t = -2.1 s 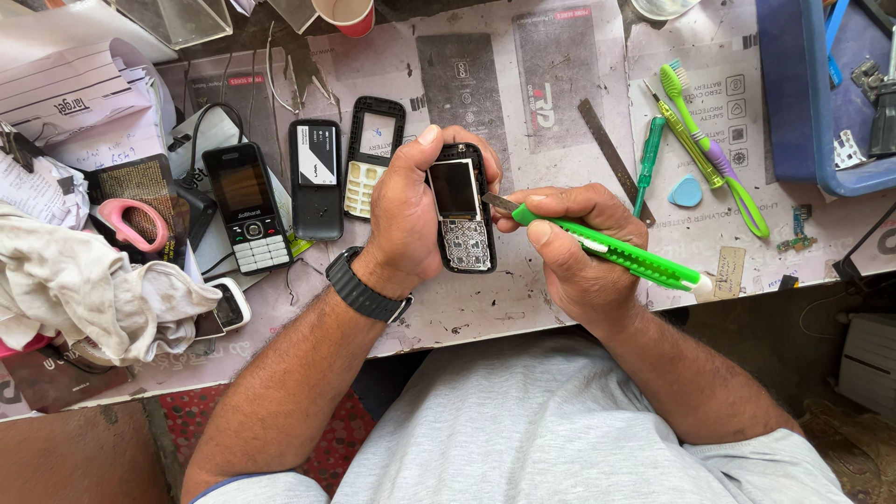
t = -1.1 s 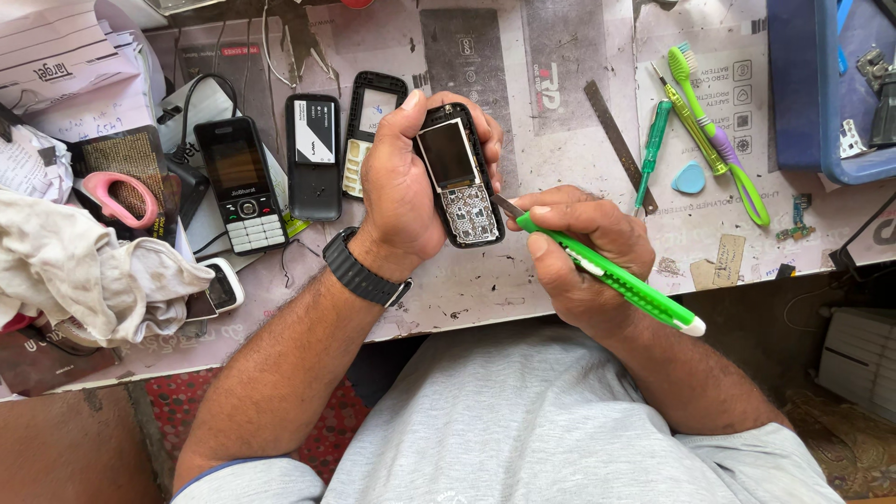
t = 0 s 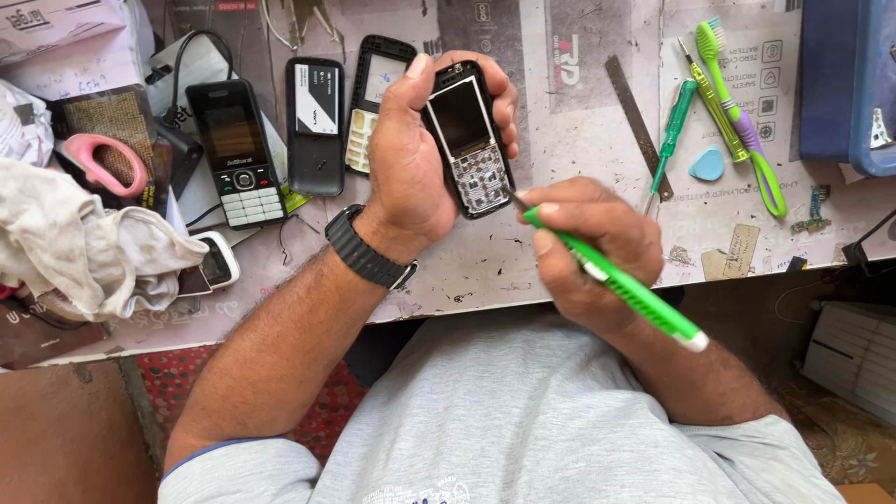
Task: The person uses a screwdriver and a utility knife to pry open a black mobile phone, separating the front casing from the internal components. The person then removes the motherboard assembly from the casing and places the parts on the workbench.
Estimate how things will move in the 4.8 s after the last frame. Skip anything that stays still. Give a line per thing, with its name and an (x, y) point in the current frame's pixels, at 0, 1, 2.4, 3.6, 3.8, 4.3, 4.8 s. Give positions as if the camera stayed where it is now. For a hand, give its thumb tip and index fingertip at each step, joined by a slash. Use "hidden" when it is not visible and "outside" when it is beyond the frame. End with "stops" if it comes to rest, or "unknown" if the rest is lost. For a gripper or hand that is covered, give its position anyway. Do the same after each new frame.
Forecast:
black phone with exposed screen and circuit board: (469, 140) (459, 130) (455, 139) (463, 153) (463, 154) (462, 151) (464, 161)
green utility knife: (608, 274) (514, 310) (677, 235) (632, 213) (624, 201) (630, 237) (631, 219)
left hand: (418, 55)/(491, 93) (400, 65)/(464, 79) (389, 64)/(468, 84) (415, 59)/(481, 104) (416, 60)/(483, 107) (413, 62)/(480, 105) (421, 61)/(487, 113)
right hand: (542, 224)/(549, 208) (475, 244)/(477, 230) (651, 218)/(608, 172) (559, 208)/(553, 191) (561, 201)/(553, 188) (549, 216)/(550, 205) (551, 219)/(551, 205)

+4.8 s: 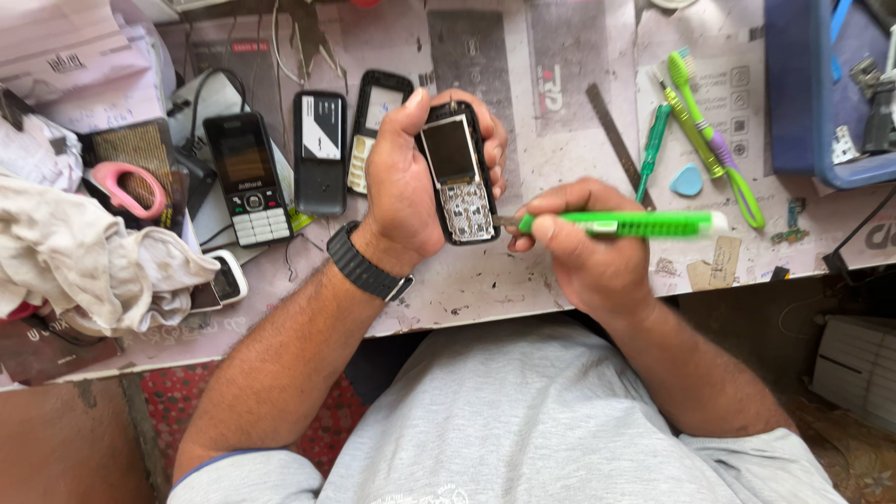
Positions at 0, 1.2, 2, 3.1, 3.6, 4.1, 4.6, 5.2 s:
black phone with exposed screen and circuit board: (459, 174) (488, 189) (487, 193) (487, 190) (486, 190) stops
green utility knife: (615, 224) (640, 231) (652, 166) (630, 221) (617, 225) (632, 183) (633, 165) (638, 177)
left hand: (419, 86)/(479, 131) (461, 116)/(521, 147) (454, 107)/(513, 147) (451, 107)/(508, 146) (455, 111)/(505, 150) stops
right hand: (541, 226)/(541, 213) (552, 171)/(570, 157) (575, 157)/(576, 139) (555, 169)/(569, 156) (544, 169)/(556, 159) (558, 166)/(561, 152) (567, 153)/(567, 143) (566, 160)/(571, 146)

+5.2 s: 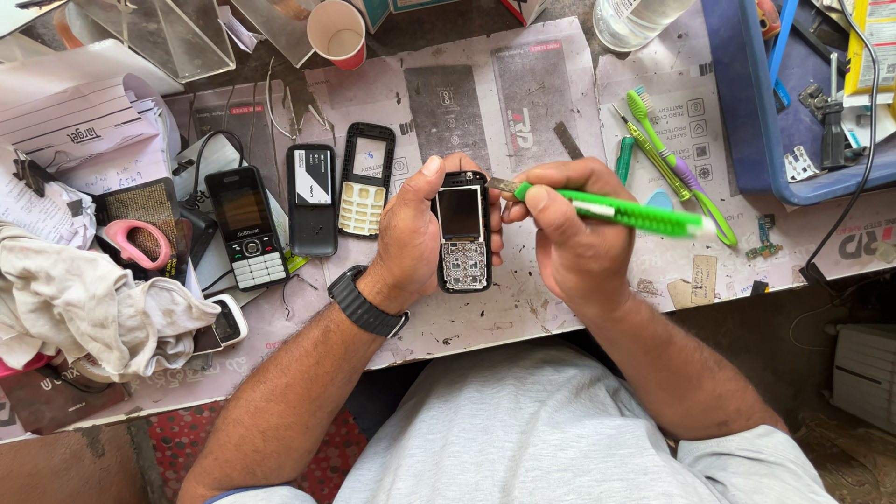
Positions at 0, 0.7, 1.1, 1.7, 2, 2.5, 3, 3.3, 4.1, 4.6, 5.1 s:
black phone with exposed screen and circuit board: (463, 231) (464, 231) (464, 231) (466, 230) (464, 232) (461, 233) (460, 232) (460, 235) (436, 242) (443, 243) (440, 251)
green utility knife: (603, 209) (599, 218) (604, 214) (581, 260) (587, 244) (592, 218) (593, 199) (593, 196) (567, 233) outside (731, 402)
left hand: (430, 154)/(481, 191) (431, 160)/(480, 190) (431, 153)/(480, 187) (429, 160)/(479, 189) (427, 163)/(479, 191) (426, 158)/(478, 192) (427, 151)/(478, 193) (433, 157)/(484, 184) (399, 176)/(460, 187) (412, 179)/(475, 194) (399, 199)/(466, 210)
right hand: (537, 197)/(541, 184) (528, 197)/(530, 189) (534, 199)/(539, 189) (515, 209)/(525, 203) (515, 211)/(522, 201) (524, 206)/(528, 194) (534, 195)/(534, 186) (537, 195)/(536, 186) (528, 269)/(563, 289) outside outside

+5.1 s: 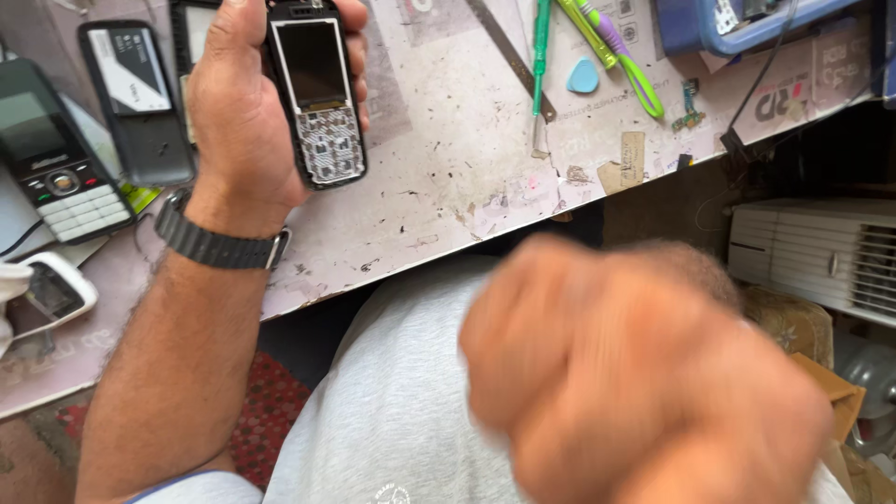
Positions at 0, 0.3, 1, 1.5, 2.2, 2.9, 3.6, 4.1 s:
black phone with exposed screen and circuit board: (318, 95) (321, 88) (349, 35) (350, 37) (343, 36) (354, 44) (357, 56) (362, 52)
green utility knife: (700, 155) (646, 20) outside outside outside outside outside outside
left hand: (232, 4)/(344, 34) outside outside outside outside outside/(412, 9) outside/(415, 12) outside/(419, 13)
right hand: (650, 366)/(581, 381) (567, 127)/(502, 101) outside outside outside outside outside outside

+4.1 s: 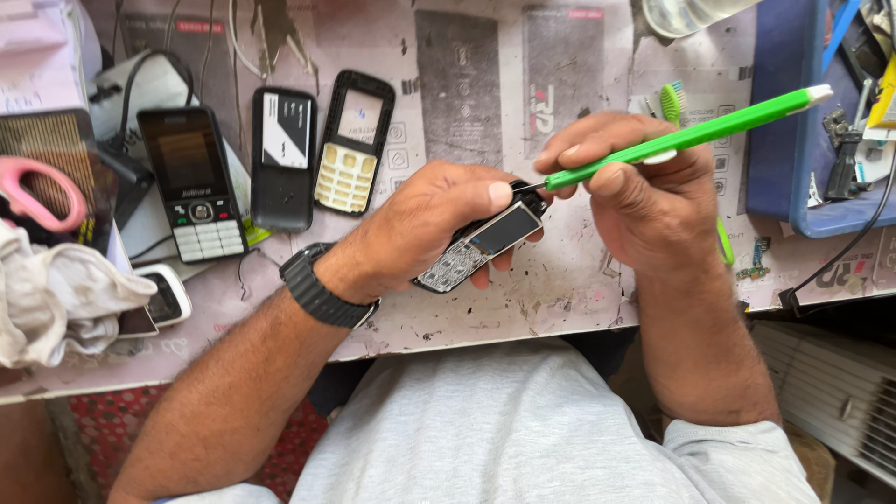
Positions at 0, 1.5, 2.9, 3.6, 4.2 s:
black phone with exposed screen and circuit board: (484, 239) (476, 247) (460, 255) (463, 258) (468, 252)
green utility knife: (675, 141) (630, 147) (585, 202) (579, 190) (578, 227)
left hand: (504, 190)/(540, 213) (488, 220)/(526, 217) (500, 211)/(513, 229) (497, 208)/(504, 238) (494, 210)/(506, 235)
right hand: (612, 182)/(582, 169) (574, 195)/(577, 165) (516, 245)/(520, 212) (513, 233)/(518, 207) (505, 269)/(515, 231)

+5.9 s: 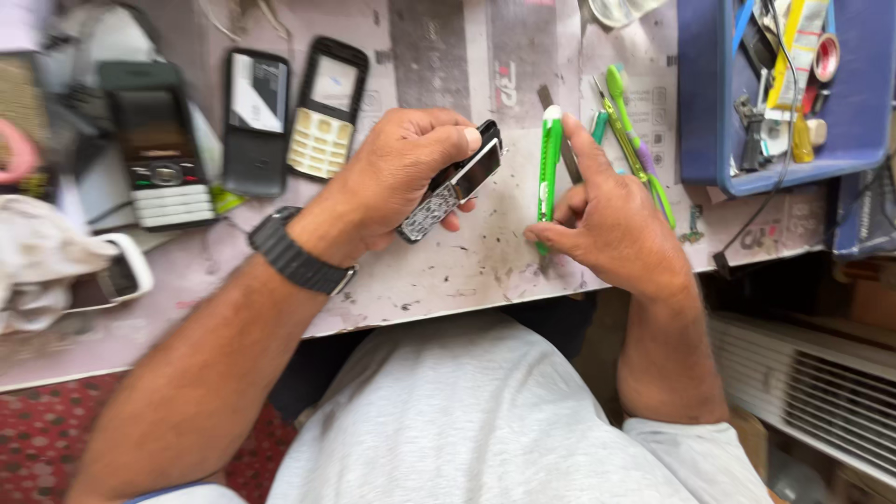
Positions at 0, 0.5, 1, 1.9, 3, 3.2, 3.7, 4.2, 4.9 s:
black phone with exposed screen and circuit board: (454, 183) (450, 169) (432, 182) (442, 170) (456, 174) (458, 175) (462, 177) (467, 176) (466, 169)
green utility knife: (547, 182) (539, 175) (530, 168) (588, 175) stops
left hand: (472, 134)/(484, 161) (460, 146)/(480, 126) (439, 137)/(461, 129) (442, 120)/(467, 117) (472, 164)/(485, 124) (470, 169)/(475, 126) (480, 184)/(474, 126) (483, 187)/(476, 125) (473, 171)/(468, 116)
right hand: (537, 236)/(569, 119) (486, 191)/(498, 116) (513, 235)/(516, 210) (495, 233)/(494, 226) (475, 190)/(493, 126) (476, 195)/(495, 122) (496, 173)/(493, 119) (500, 168)/(495, 122) (502, 166)/(499, 118)

